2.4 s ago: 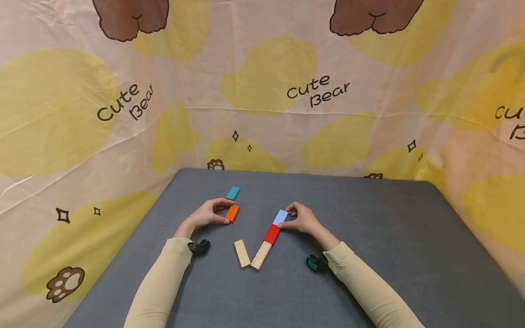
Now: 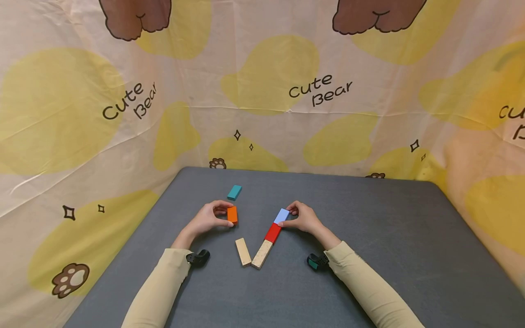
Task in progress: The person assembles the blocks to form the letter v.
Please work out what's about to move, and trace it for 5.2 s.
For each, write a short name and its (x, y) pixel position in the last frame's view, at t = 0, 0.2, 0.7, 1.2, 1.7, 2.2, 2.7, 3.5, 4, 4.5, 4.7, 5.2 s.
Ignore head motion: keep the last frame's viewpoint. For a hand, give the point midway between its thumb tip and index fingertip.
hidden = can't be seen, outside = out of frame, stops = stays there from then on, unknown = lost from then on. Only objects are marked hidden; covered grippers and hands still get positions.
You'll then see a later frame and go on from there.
orange block: (232, 215) (233, 215) (233, 217) (233, 219) (234, 222) (235, 223) (235, 224) (236, 228) stops
left hand: (230, 216) (230, 216) (230, 218) (231, 220) (232, 222) (233, 224) (233, 225) (234, 229) (235, 230) stops

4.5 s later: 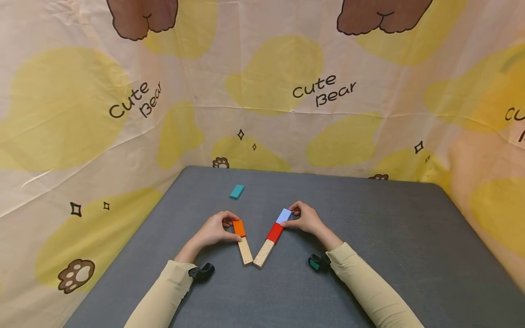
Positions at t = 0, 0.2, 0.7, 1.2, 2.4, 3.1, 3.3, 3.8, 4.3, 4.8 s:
left hand: (237, 230) (237, 230) (236, 231) (236, 231) (237, 231) (234, 222) (233, 217) (231, 204) (230, 196) (231, 192)

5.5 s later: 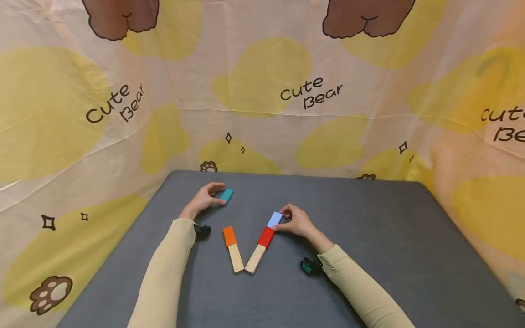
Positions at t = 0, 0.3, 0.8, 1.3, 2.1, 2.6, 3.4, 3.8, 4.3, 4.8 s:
left hand: (221, 194) (223, 195) (223, 195) (223, 196) (222, 197) (221, 198) (221, 200) (221, 201) (222, 203) (222, 205)

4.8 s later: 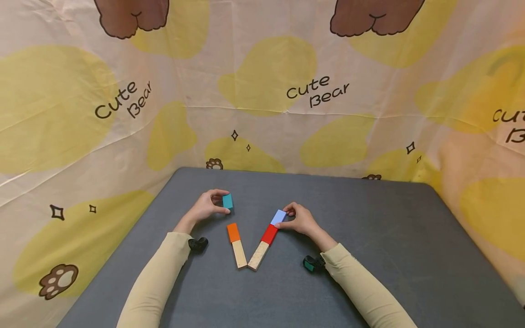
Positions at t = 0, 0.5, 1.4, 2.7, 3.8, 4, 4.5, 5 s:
teal block: (227, 201) (227, 204) (228, 208) (229, 213) stops
left hand: (226, 203) (226, 206) (227, 209) (228, 215) stops

